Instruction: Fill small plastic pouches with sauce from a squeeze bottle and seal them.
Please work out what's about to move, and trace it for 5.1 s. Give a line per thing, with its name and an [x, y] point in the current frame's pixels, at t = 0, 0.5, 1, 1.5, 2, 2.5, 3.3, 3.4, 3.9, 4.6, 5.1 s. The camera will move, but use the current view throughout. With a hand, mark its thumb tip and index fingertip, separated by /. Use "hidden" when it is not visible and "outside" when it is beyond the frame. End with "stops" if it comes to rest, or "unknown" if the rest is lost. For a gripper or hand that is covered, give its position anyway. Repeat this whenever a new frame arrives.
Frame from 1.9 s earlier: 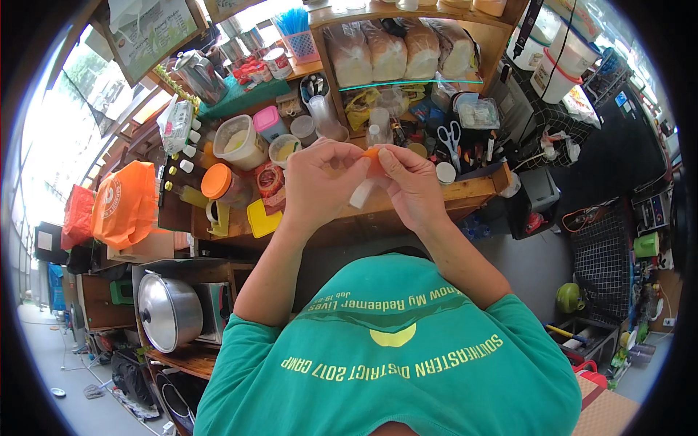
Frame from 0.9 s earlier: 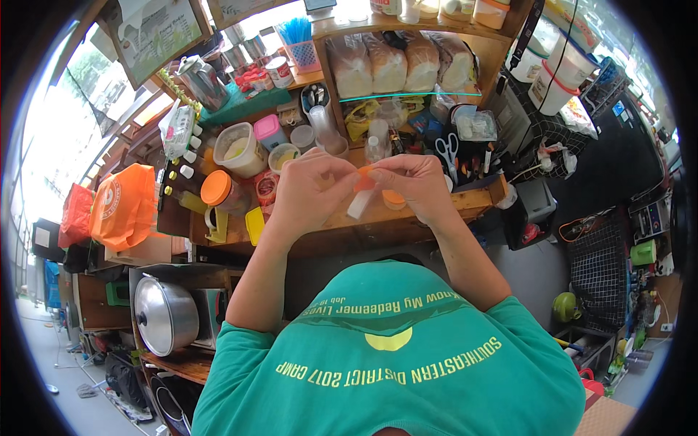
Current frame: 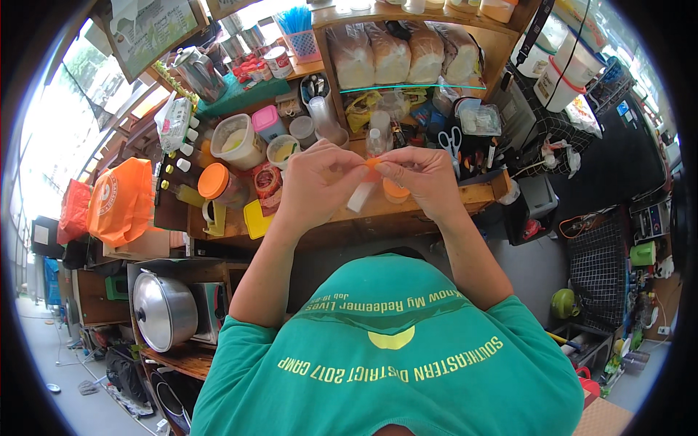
small plastic pouch of orange sauce: [372, 166] [372, 162] [372, 171] [370, 173] [371, 171] [374, 171] [374, 172] [375, 172] [379, 174] [426, 194] [445, 203]
left hand: [362, 172]/[360, 165] [362, 170]/[361, 165] [366, 177]/[363, 171] [364, 180]/[361, 174] [362, 178]/[361, 172] [365, 176]/[362, 170] [366, 176]/[364, 171] [367, 177]/[364, 171] [368, 176]/[365, 171] [305, 106]/[295, 100] [316, 93]/[302, 77]
right hand: [382, 168]/[377, 159] [381, 166]/[378, 157] [377, 177]/[375, 170] [373, 178]/[370, 172] [376, 177]/[373, 170] [377, 177]/[375, 168] [376, 177]/[375, 171] [377, 176]/[376, 169] [386, 174]/[381, 167] [434, 194]/[433, 188] [452, 206]/[453, 201]

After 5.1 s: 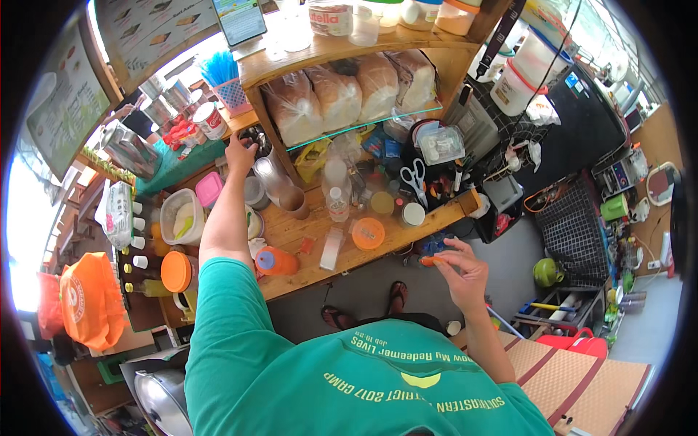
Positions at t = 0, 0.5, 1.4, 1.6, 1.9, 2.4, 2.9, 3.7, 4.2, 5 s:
small plastic pouch of orange sauce: [428, 261] [414, 256] [392, 241] [388, 248] [408, 245] [437, 251] [434, 247] [442, 238] [448, 230] [439, 247]
metal spoon: hidden hidden [309, 347] [344, 314] [395, 284] [421, 258] [423, 262] [458, 279] [444, 253] [427, 224]
left hand: [257, 145]/[238, 130] [244, 137]/[216, 125] [314, 346]/[323, 323] [343, 321]/[358, 319] [383, 292]/[390, 300] [399, 261]/[385, 270] [401, 265]/[387, 272] [421, 281]/[402, 300] [440, 434]/[445, 414] [428, 249]/[425, 247]
right hand: [436, 261]/[435, 257] [424, 259]/[423, 252] [399, 240]/[396, 233] [397, 248]/[394, 241] [419, 246]/[419, 244] [449, 252]/[448, 251] [444, 247]/[441, 248] [445, 241]/[447, 237] [457, 229]/[455, 221] [446, 239]/[442, 235]

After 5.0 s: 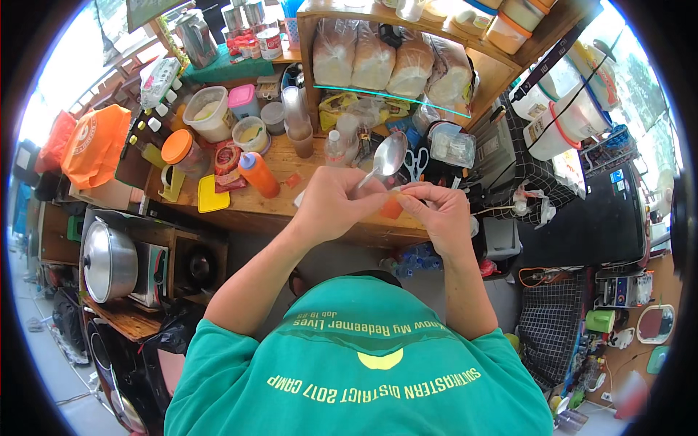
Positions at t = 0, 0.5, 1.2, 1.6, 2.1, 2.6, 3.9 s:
small plastic pouch of orange sauce: [392, 205] [410, 207] [411, 209] [366, 214] [356, 214] [367, 228] [290, 163]
metal spoon: [383, 163] [411, 164] [414, 175] [359, 182] [296, 181] [293, 167] hidden
crumpled white tissue: [243, 156] [243, 156] [243, 156] [243, 156] [243, 156] [243, 156] [261, 144]
left hand: [379, 200]/[378, 198] [405, 200]/[402, 202] [408, 204]/[399, 205] [362, 207]/[356, 211] [300, 196]/[300, 193] [300, 202]/[303, 189] [262, 141]/[268, 127]
right hand: [402, 201]/[400, 197] [418, 202]/[415, 194] [414, 202]/[413, 195] [370, 205]/[372, 200] [360, 207]/[364, 206] [376, 221]/[377, 223] [276, 155]/[279, 154]

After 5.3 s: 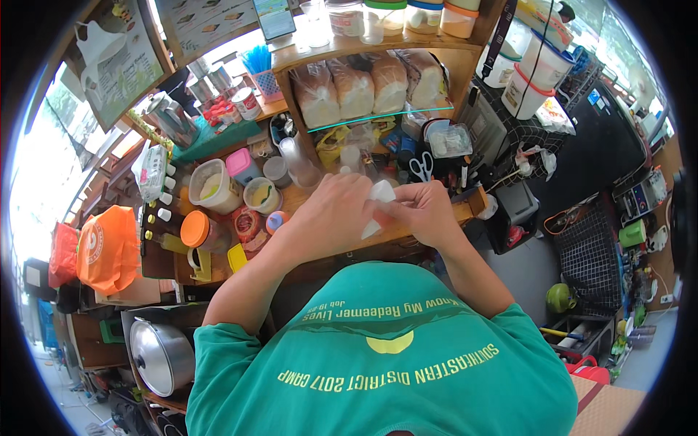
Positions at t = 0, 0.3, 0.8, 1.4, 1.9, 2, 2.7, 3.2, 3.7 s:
small plastic pouch of orange sauce: [386, 216] [390, 210] hidden hidden hidden hidden [400, 203] [363, 216] [315, 214]
crumpled white tissue: [380, 201] [371, 209] [382, 187] [382, 191] [377, 198] [376, 196] [381, 169] [351, 193] [299, 199]
left hand: [371, 207]/[361, 199] [363, 217]/[356, 207] [378, 184]/[386, 178] [380, 205]/[369, 194] [376, 216]/[368, 206] [373, 215]/[366, 206] [390, 180]/[376, 177] [349, 211]/[341, 202] [297, 211]/[294, 209]
right hand: [382, 207]/[378, 201] [391, 202]/[387, 197] [395, 200]/[391, 197] [389, 206]/[385, 199] [388, 211]/[383, 205] [386, 212]/[382, 206] [403, 191]/[395, 188] [360, 204]/[355, 200] [311, 202]/[308, 202]

